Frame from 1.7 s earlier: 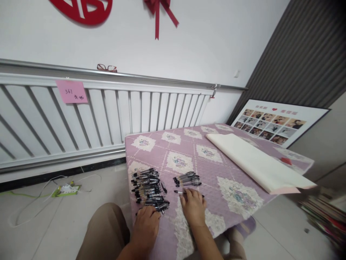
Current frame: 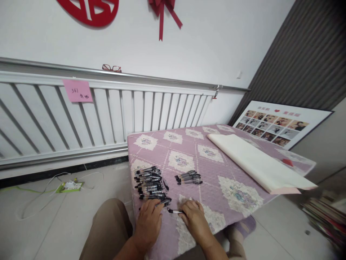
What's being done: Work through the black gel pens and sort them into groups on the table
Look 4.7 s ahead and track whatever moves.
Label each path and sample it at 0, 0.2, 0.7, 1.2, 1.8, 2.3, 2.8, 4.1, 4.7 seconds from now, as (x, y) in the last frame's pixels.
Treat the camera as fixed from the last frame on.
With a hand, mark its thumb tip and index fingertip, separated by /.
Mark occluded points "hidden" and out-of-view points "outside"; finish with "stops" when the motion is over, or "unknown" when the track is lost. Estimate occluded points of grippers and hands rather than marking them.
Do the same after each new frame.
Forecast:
black gel pen: (181, 212) (179, 209) (169, 217) (171, 211) (166, 215) stops
clear pen cap with black clip: hidden hidden hidden (182, 211) (179, 212) (182, 210) hidden (186, 205) (186, 205)
left hand: (157, 213)/(164, 204) (156, 213)/(164, 204) (168, 221)/(168, 213) (159, 213)/(163, 213) (162, 218)/(164, 216) (162, 216)/(164, 217) (162, 215)/(164, 215) (163, 217)/(165, 216) (162, 217)/(167, 212)
right hand: (182, 212)/(179, 212) (179, 208)/(176, 208) (168, 218)/(166, 218) (187, 204)/(183, 206) (172, 208)/(172, 211) (175, 207)/(175, 208) unknown

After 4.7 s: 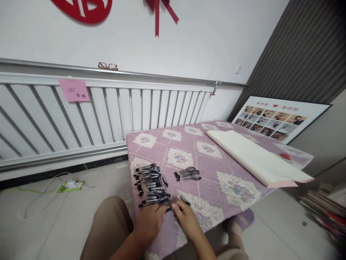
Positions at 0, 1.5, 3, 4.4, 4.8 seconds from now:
black gel pen: (165, 211) (163, 210) (160, 206) (155, 206) (155, 206)
left hand: (162, 213)/(166, 208) (161, 211)/(166, 208) (159, 208)/(164, 205) (161, 223)/(166, 223) (161, 225)/(166, 225)
right hand: (172, 203)/(177, 213) (174, 203)/(175, 205) (185, 200)/(183, 199) (166, 198)/(161, 196) (191, 190)/(189, 185)

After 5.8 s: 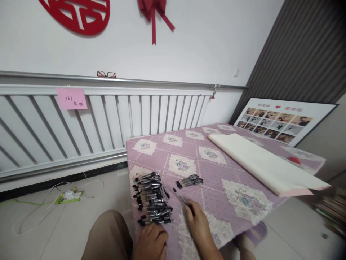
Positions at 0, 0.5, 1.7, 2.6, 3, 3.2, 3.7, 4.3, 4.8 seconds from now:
black gel pen: (183, 201) (169, 197) (178, 183) (169, 215) (166, 211) stops
clear pen cap with black clip: hidden hidden hidden hidden (174, 212) (175, 211) (183, 208) (182, 212) (180, 214)
left hand: (164, 241)/(167, 237) (155, 212)/(158, 197) (158, 200)/(157, 189) (166, 214)/(170, 205) (161, 210)/(167, 206) (161, 210)/(166, 206) (162, 211)/(165, 208) (163, 213)/(167, 210) (164, 214)/(167, 213)
right hand: (188, 206)/(185, 202) (171, 202)/(169, 199) (178, 187)/(177, 186) (171, 217)/(165, 212) (173, 212)/(172, 202) (174, 209)/(171, 204) (182, 205)/(180, 205) (177, 207)/(175, 209) (173, 209)/(172, 215)

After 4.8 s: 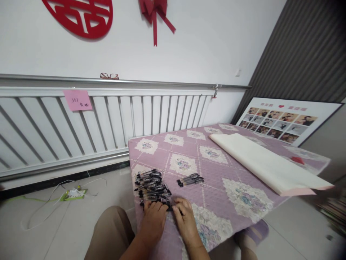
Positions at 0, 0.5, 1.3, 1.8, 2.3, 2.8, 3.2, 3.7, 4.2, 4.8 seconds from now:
left hand: (165, 210)/(168, 209) (164, 212)/(168, 209) (163, 212)/(168, 210) (163, 212)/(168, 209) (163, 212)/(168, 209) (163, 211)/(168, 208) (162, 208)/(166, 204) stops
right hand: (174, 205)/(173, 211) (174, 206)/(172, 208) (175, 207)/(175, 210) (175, 208)/(174, 206) (175, 207)/(173, 207) (183, 203)/(181, 204) (179, 205)/(178, 205) (174, 210)/(173, 210) (179, 207)/(180, 202) (181, 209)/(180, 205)

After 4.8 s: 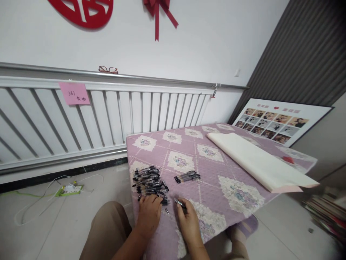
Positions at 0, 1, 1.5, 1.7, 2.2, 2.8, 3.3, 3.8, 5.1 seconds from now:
clear pen cap with black clip: (181, 205) (181, 204) (176, 203) (174, 200) (172, 192) hidden hidden hidden hidden
black gel pen: hidden hidden hidden hidden hidden (189, 180) (189, 187) (183, 217) (168, 217)
left hand: (158, 204)/(164, 200) (157, 206)/(162, 203) (155, 203)/(159, 196) (154, 200)/(158, 197) (156, 201)/(158, 204) (161, 206)/(161, 208) (162, 206)/(163, 208) (155, 204)/(161, 203) (164, 218)/(167, 215)
right hand: (179, 204)/(177, 200) (178, 204)/(177, 198) (176, 204)/(174, 200) (172, 201)/(170, 197) (173, 195)/(169, 188) (188, 183)/(186, 176) (188, 189)/(184, 186) (184, 216)/(175, 210) (174, 211)/(172, 211)

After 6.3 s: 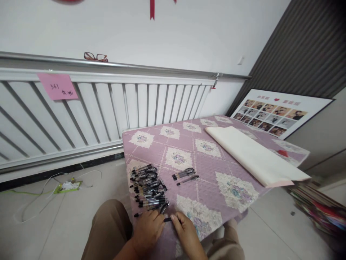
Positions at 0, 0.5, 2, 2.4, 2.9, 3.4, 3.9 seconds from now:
black gel pen: (163, 220) (163, 220) (160, 219) (160, 212) hidden hidden hidden
left hand: (162, 220)/(164, 220) (161, 220)/(164, 218) (160, 219)/(163, 217) (156, 215)/(162, 210) (155, 209)/(161, 203) (143, 218)/(140, 198) (143, 208)/(146, 190)
right hand: (171, 214)/(175, 226) (172, 214)/(175, 223) (178, 209)/(177, 213) (172, 212)/(170, 209) (173, 213)/(172, 212) (169, 217)/(167, 199) (168, 202)/(163, 192)

